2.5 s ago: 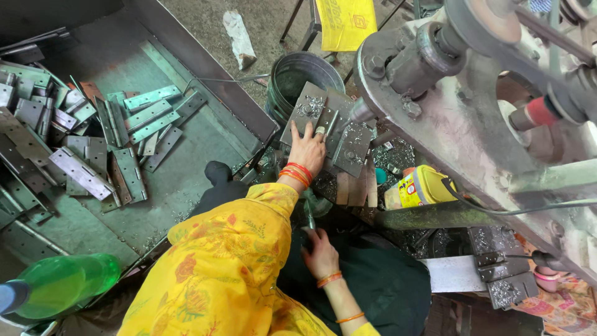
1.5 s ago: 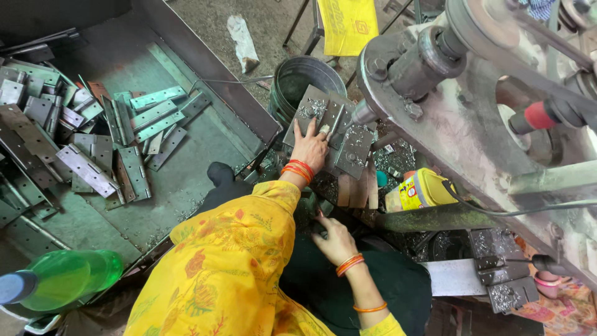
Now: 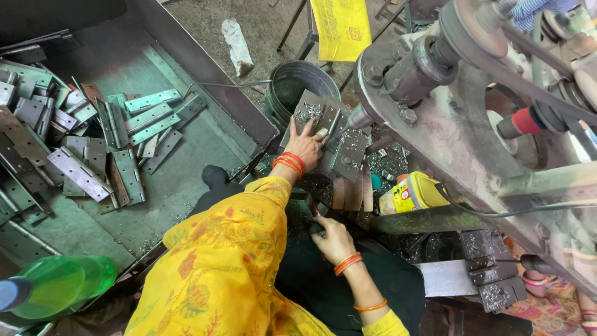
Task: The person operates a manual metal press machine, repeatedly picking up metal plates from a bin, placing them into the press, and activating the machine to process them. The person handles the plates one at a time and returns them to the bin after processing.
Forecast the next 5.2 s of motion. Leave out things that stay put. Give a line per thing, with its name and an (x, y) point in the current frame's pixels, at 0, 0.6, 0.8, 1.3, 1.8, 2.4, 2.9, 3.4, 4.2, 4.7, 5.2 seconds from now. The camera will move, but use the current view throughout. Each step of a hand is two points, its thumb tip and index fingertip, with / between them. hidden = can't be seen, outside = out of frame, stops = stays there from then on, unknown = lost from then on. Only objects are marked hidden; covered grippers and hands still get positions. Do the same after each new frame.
metal press lever with black grip: (313, 211) (310, 218) (309, 218) (310, 220) (309, 218) (310, 200) (306, 197) (304, 194) (307, 193) stops
pale silver hinge: (79, 174) (79, 174) (79, 174) (79, 174) (79, 174) (79, 174) (81, 167) (109, 147) hidden hidden hidden
left hand: (318, 153)/(321, 145) (317, 152)/(322, 143) (320, 151)/(321, 142) (321, 159)/(318, 144) (325, 144)/(322, 133) (276, 127)/(268, 106) (128, 167)/(81, 165) (137, 166)/(118, 153) (149, 131)/(133, 118) (138, 114)/(107, 101) (144, 122)/(129, 116)
right hand: (315, 236)/(315, 220) (307, 243)/(309, 230) (307, 243)/(309, 231) (308, 244)/(312, 228) (306, 247)/(310, 228) (323, 227)/(325, 212) (318, 227)/(322, 212) (318, 224)/(322, 211) (322, 226)/(327, 212) (325, 235)/(327, 219) (325, 234)/(327, 219)

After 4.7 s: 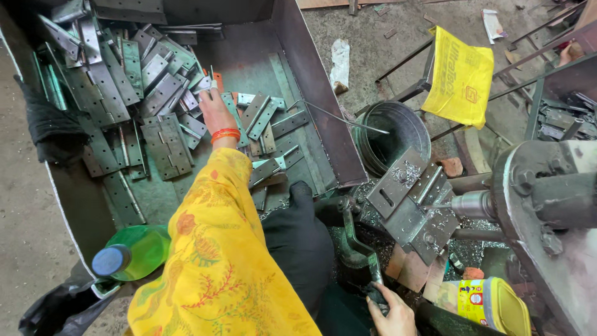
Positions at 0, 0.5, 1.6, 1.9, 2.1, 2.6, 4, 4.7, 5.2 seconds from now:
metal press lever with black grip: (364, 252) (365, 252) (367, 255) (370, 263) (371, 265) (372, 270) (364, 267) (372, 268) (373, 265)
dark steel hinge: hidden hidden (267, 147) (241, 129) (275, 148) (404, 216) (400, 203) (408, 198) (413, 196)
left hand: (236, 111)/(216, 92) (237, 119)/(227, 109) (251, 154)/(258, 141) (233, 138)/(228, 123) (263, 155)/(262, 139) (389, 233)/(395, 217) (369, 225)/(395, 225) (392, 216)/(391, 208) (394, 217)/(390, 210)
right hand: (369, 301)/(375, 283) (369, 300)/(376, 283) (369, 297)/(376, 283) (369, 302)/(376, 287) (369, 302)/(376, 287) (363, 295)/(370, 281) (349, 304)/(361, 284) (360, 304)/(370, 283) (361, 298)/(370, 280)

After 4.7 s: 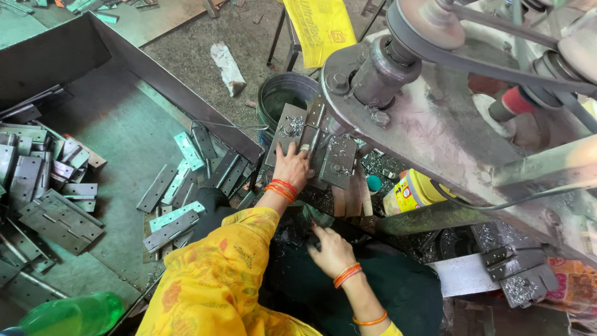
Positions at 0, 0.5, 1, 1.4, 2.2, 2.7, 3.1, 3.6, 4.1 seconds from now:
metal press lever with black grip: (308, 215) (308, 212) (306, 230) (306, 223) (304, 231) (309, 215) (311, 214) (313, 220) (313, 220)
dark steel hinge: (312, 145) (314, 141) (315, 142) (313, 137) (318, 126) (314, 136) (310, 157) (315, 166) (328, 176)
left hand: (306, 165)/(304, 160) (308, 165)/(304, 162) (309, 164)/(306, 162) (310, 157)/(308, 151) (312, 151)/(310, 139) (310, 161)/(306, 153) (306, 186)/(302, 178) (303, 176)/(309, 161) (294, 156)/(300, 137)
right hand: (311, 248)/(314, 228) (311, 243)/(313, 225) (304, 261)/(307, 241) (307, 256)/(309, 235) (301, 267)/(305, 245) (312, 246)/(314, 226) (311, 243)/(314, 226) (329, 220)/(337, 202) (343, 192)/(349, 182)

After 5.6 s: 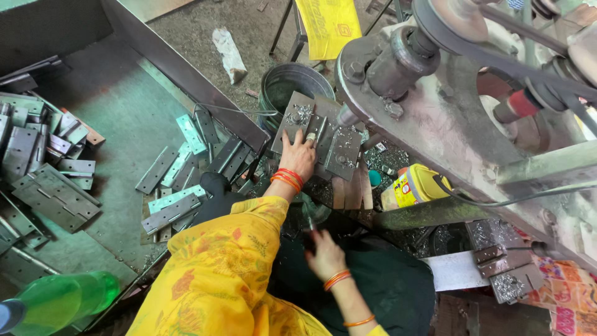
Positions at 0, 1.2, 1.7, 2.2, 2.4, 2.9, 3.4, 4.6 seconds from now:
metal press lever with black grip: (309, 218) (312, 207) (312, 217) (307, 195) (306, 196) (307, 198) (304, 198) (308, 213)
dark steel hinge: (319, 133) (324, 118) stops
grey steel hinge: hidden hidden hidden hidden (189, 200) (184, 198) (264, 127) (317, 138)
shiny steel hinge: (176, 199) (176, 199) (176, 199) (176, 199) (190, 193) (168, 189) (157, 192) (157, 192)
left hand: (312, 152)/(312, 144) (319, 148)/(315, 136) (326, 142)/(323, 131) (217, 179)/(215, 158) (194, 209)/(193, 187) (179, 201)/(180, 180) (274, 146)/(264, 126) (315, 159)/(321, 146)
right hand: (306, 251)/(311, 230) (316, 235)/(319, 215) (308, 253)/(310, 233) (320, 225)/(323, 210) (319, 226)/(322, 211) (317, 230)/(320, 214) (312, 232)/(316, 215) (307, 245)/(310, 224)

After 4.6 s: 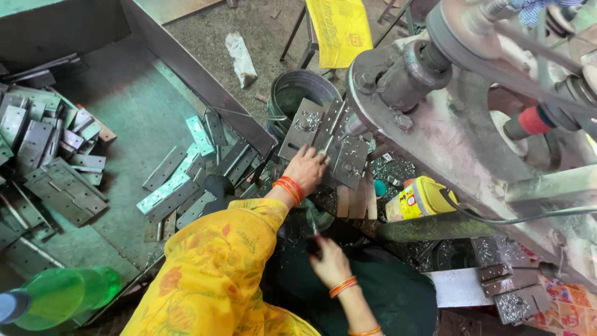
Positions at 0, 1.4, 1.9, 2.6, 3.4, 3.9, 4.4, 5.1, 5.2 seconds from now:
metal press lever with black grip: (312, 222) (311, 229) (312, 218) (311, 212) (315, 219) (315, 219) (315, 219) (305, 202) (306, 207)
grey steel hinge: (325, 147) (331, 133) (327, 126) (326, 134) (319, 172) (332, 170) (320, 156) stops
left hand: (321, 169)/(328, 156) (324, 158)/(322, 153) (322, 151)/(321, 138) (316, 165)/(312, 159) (315, 177)/(316, 166) (314, 154)/(308, 132) (316, 183)/(316, 157) (411, 313)/(422, 295) (421, 311)/(433, 290)
right hand: (310, 255)/(313, 233) (303, 261)/(307, 243) (311, 250)/(316, 230) (311, 241)/(316, 222) (333, 219)/(342, 201) (346, 193)/(351, 180) (323, 215)/(326, 195) (307, 245)/(311, 227) (309, 248)/(313, 230)

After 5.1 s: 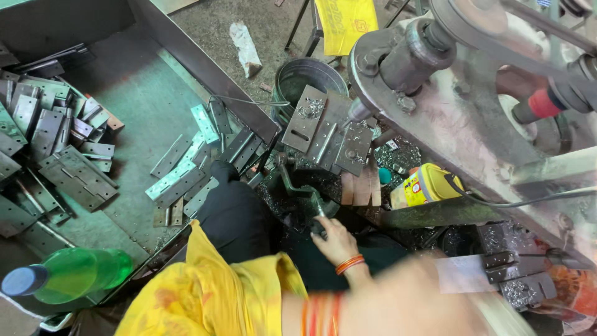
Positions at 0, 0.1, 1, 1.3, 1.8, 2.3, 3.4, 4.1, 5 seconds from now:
metal press lever with black grip: (311, 194) (312, 199) (315, 218) (319, 209) (316, 218) (319, 212) (322, 221) (316, 199) (317, 205)
grey steel hinge: (325, 144) (325, 144) (328, 136) (328, 131) (332, 131) (335, 123) (342, 118) stops
shiny steel hinge: (171, 179) (171, 179) (171, 179) (171, 179) (171, 179) (171, 179) (171, 179) (178, 194) (323, 150)
left hand: (412, 297)/(423, 279) (421, 293)/(432, 272) (323, 157)/(320, 145) (322, 157)/(320, 144) (326, 154)/(324, 143) (331, 143)/(329, 139) (339, 147)/(336, 130) (192, 191)/(178, 173) (321, 176)/(328, 161)
right hand: (313, 237)/(317, 219) (315, 239)/(319, 222) (312, 246)/(316, 228) (317, 237)/(322, 219) (309, 252)/(313, 234) (316, 243)/(321, 224) (316, 250)/(317, 230) (325, 232)/(328, 217) (318, 235)/(322, 218)

